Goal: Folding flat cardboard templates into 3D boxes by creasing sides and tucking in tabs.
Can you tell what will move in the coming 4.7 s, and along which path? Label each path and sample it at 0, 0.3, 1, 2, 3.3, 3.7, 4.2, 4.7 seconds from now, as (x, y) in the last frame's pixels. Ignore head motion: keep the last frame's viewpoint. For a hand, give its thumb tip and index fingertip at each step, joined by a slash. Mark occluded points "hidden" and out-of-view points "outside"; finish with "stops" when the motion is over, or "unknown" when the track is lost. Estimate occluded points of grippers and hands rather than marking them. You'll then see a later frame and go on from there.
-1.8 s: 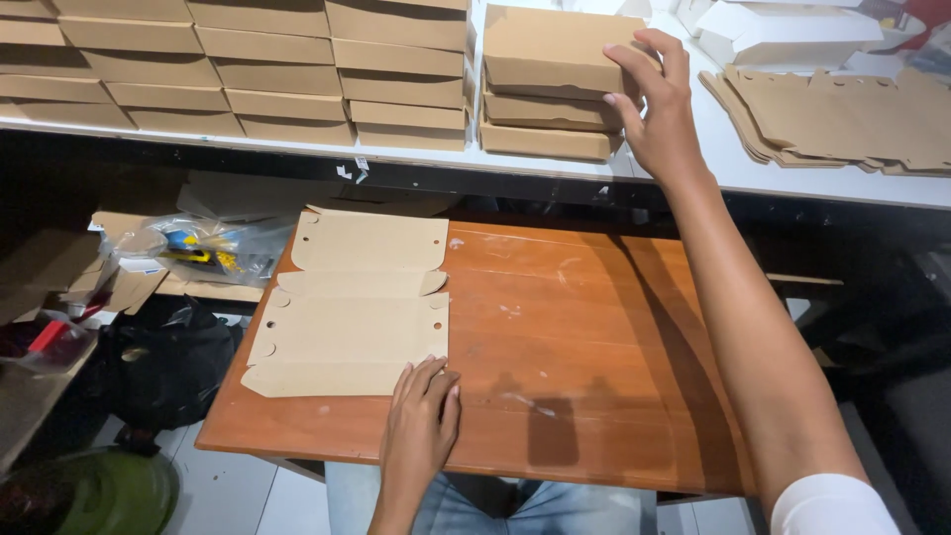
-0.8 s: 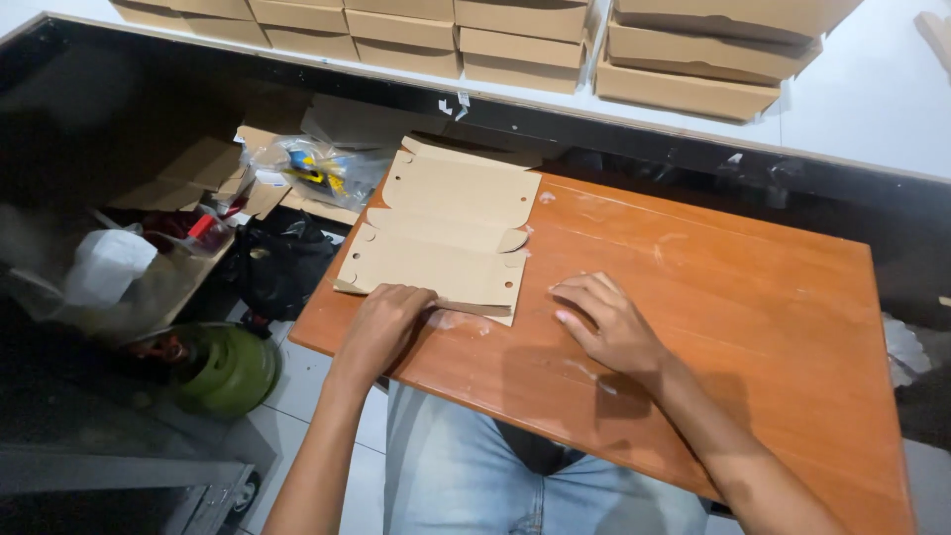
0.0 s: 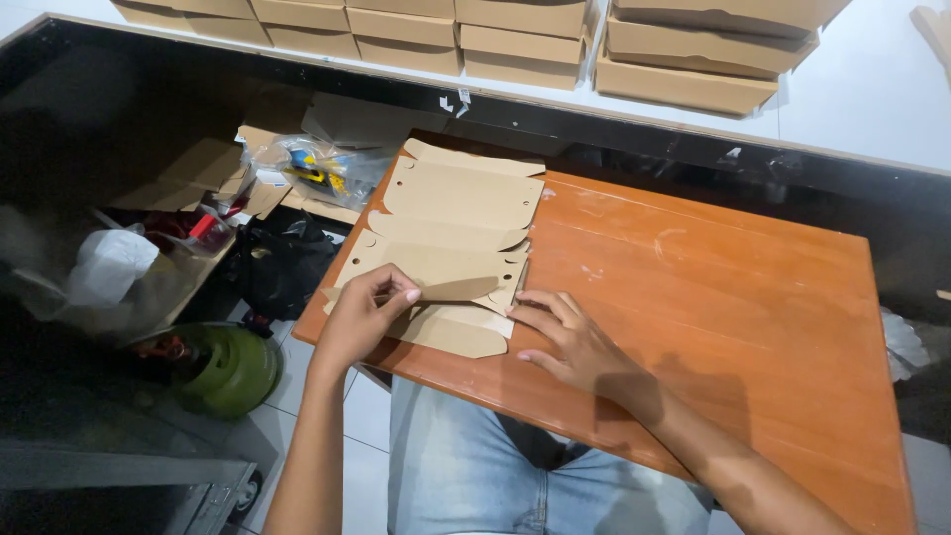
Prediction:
flat brown cardboard box template: (446, 235) (442, 223) (576, 201) (804, 402) (664, 359) (664, 358) (645, 362) (634, 355)
flat brown cardboard box template: (434, 315) (434, 315) (493, 285) (453, 270) (427, 264) stops
left hand: (419, 295)/(421, 293) (411, 260)/(411, 264) (531, 420)/(542, 369) (468, 376)/(473, 337) (603, 408)/(572, 426) (609, 412)/(630, 376) (566, 452)/(608, 398) (563, 344)/(557, 336)
right hand: (518, 354)/(508, 313) (521, 347)/(525, 285) (669, 240)/(670, 245) (893, 378)/(832, 374) (747, 500)/(778, 440) (588, 492)/(619, 435) (658, 487)/(671, 464) (688, 366)/(683, 352)

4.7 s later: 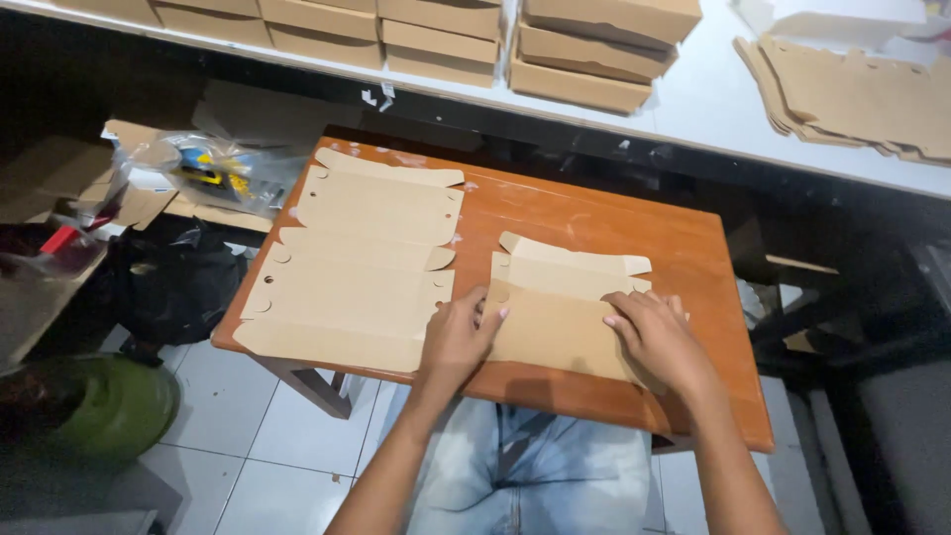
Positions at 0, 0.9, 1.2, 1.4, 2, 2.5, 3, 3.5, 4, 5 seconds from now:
flat brown cardboard box template: (565, 315) (569, 319) (571, 312) (572, 312) (584, 312) (585, 312) (574, 346) (563, 350) (565, 347) (588, 266)
left hand: (504, 313)/(497, 308) (554, 349)/(542, 299) (555, 347)/(544, 301) (541, 335)/(544, 298) (544, 345)/(578, 285) (547, 341)/(560, 276) (524, 457)/(560, 384) (564, 300)/(573, 248) (561, 272)/(559, 259) (538, 237)/(550, 173)
right hand: (608, 319)/(602, 309) (633, 344)/(643, 314) (555, 343)/(556, 305) (561, 348)/(575, 315) (720, 290)/(746, 246) (617, 260)/(605, 232) (597, 269)/(582, 247) (578, 271)/(564, 267) (607, 284)/(599, 276) (651, 235)/(652, 229)

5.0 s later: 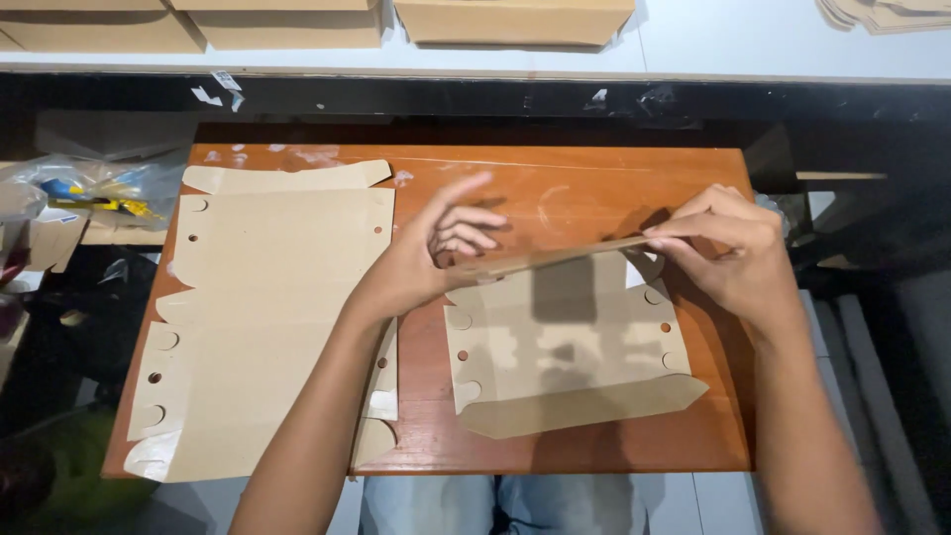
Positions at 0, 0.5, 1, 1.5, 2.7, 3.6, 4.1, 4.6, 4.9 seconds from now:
flat brown cardboard box template: (565, 305) (564, 313) (550, 309) (550, 313) (556, 395) (589, 344) (577, 321) (571, 316) (563, 310)
left hand: (489, 273)/(489, 177) (476, 288)/(511, 262) (545, 314)/(546, 255) (543, 329)/(545, 256) (494, 305)/(513, 249) (490, 327)/(483, 281) (471, 463)/(449, 431) (486, 460)/(508, 441) (474, 449)/(490, 450)
right hand: (649, 242)/(649, 233) (628, 309)/(608, 302) (612, 332)/(562, 318) (537, 310)/(535, 307) (709, 291)/(698, 248) (536, 497)/(524, 424) (522, 456)/(522, 385) (537, 470)/(530, 416) (519, 491)/(499, 447)

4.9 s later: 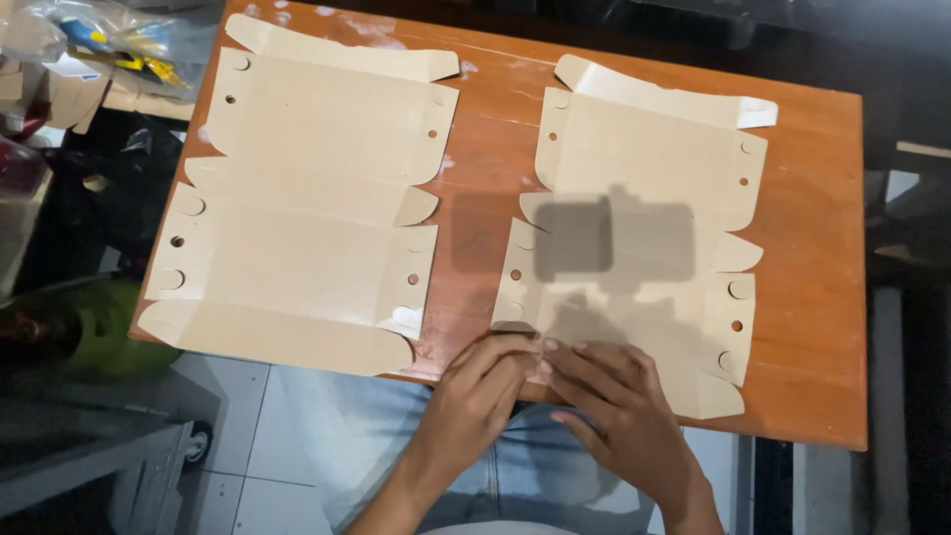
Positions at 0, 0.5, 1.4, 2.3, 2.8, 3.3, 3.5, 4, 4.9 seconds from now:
flat brown cardboard box template: (639, 235) (639, 233) (654, 236) (649, 237) (645, 246) stops
left hand: (521, 363)/(536, 366) (542, 364)/(533, 285) (573, 384)/(559, 305) (577, 375)/(564, 315) (585, 402)/(561, 324) (570, 307)/(563, 242) (594, 318)/(590, 244) (536, 304)/(576, 264) (567, 247)/(532, 193)
right hand: (550, 412)/(538, 367) (554, 368)/(558, 360) (561, 367)/(600, 286) (546, 337)/(550, 271) (554, 268)/(563, 179) (552, 248)/(555, 169) (575, 221)/(568, 186) (560, 241)/(556, 237) (563, 242)/(547, 198)

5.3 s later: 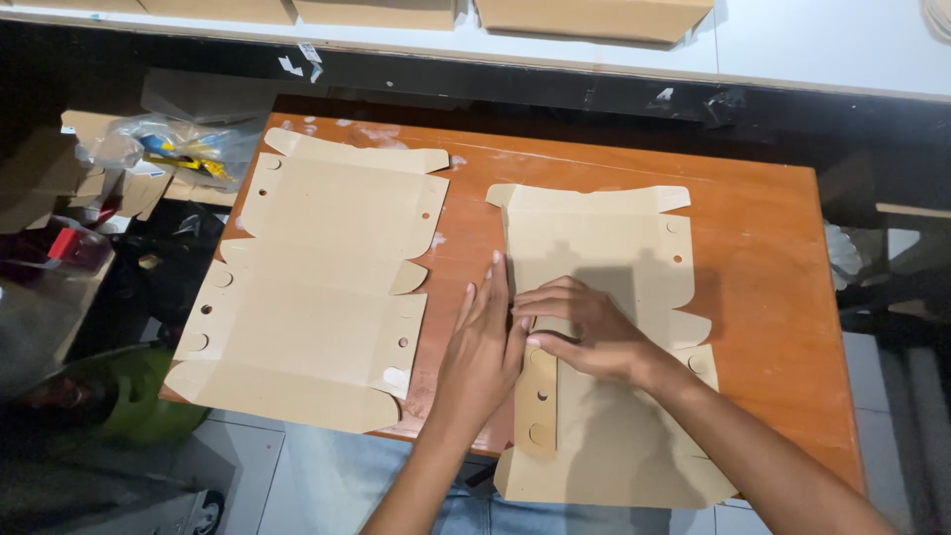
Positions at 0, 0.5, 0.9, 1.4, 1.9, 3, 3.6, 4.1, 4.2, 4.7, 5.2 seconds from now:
flat brown cardboard box template: (605, 330) (602, 333) (602, 330) (609, 333) (613, 344) (610, 346) (608, 357) (609, 358) (610, 355) (591, 341) (587, 342)
left hand: (525, 318)/(500, 253) (542, 340)/(523, 282) (553, 337)/(525, 285) (554, 335)/(526, 282) (561, 344)/(527, 299) (559, 345)/(529, 304) (559, 345)/(527, 303) (557, 344)/(525, 308) (557, 343)/(525, 304) (528, 323)/(518, 293) (534, 330)/(520, 300)
right hand: (531, 337)/(514, 316) (522, 321)/(501, 273) (508, 285)/(504, 230) (513, 241)/(507, 210) (503, 215)/(484, 218) (648, 217)/(683, 176) (624, 231)/(627, 215) (601, 235)/(612, 186) (613, 232)/(622, 176) (636, 245)/(660, 188) (618, 241)/(608, 241)

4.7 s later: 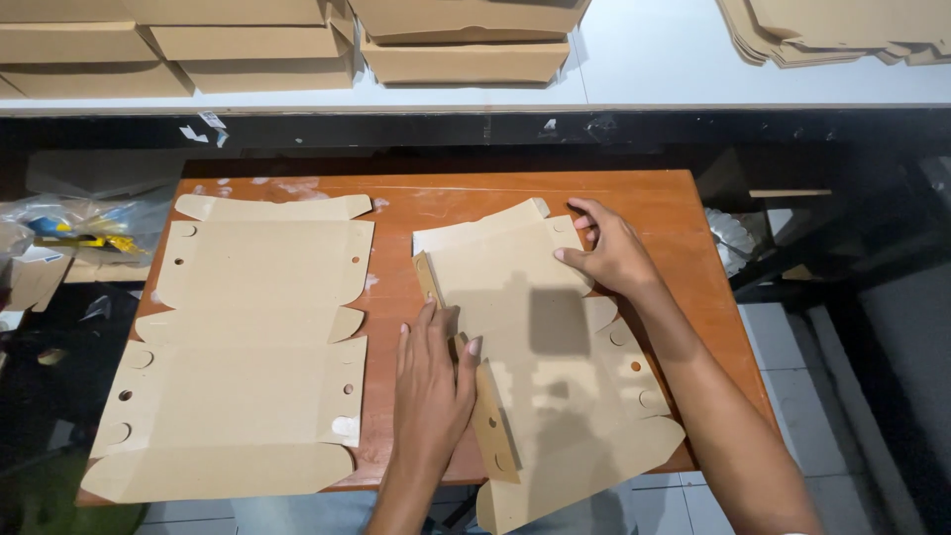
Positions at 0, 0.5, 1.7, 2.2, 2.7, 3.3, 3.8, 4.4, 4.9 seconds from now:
flat brown cardboard box template: (532, 349) (529, 351) (519, 361) (513, 360) (509, 353) (516, 357) (506, 356) stops
left hand: (469, 342)/(456, 315) (476, 348)/(460, 322) (487, 345)/(463, 321) (487, 347)/(464, 319) (497, 350)/(463, 318) (486, 349)/(462, 318) (483, 348)/(459, 317) stops
right hand: (558, 254)/(571, 201) (542, 253)/(533, 255) (584, 339)/(584, 299) (566, 332)/(554, 319) (546, 364)/(552, 330) (605, 404)/(635, 350) (578, 410)/(565, 394) (572, 411)/(570, 369) (609, 479)/(613, 424)

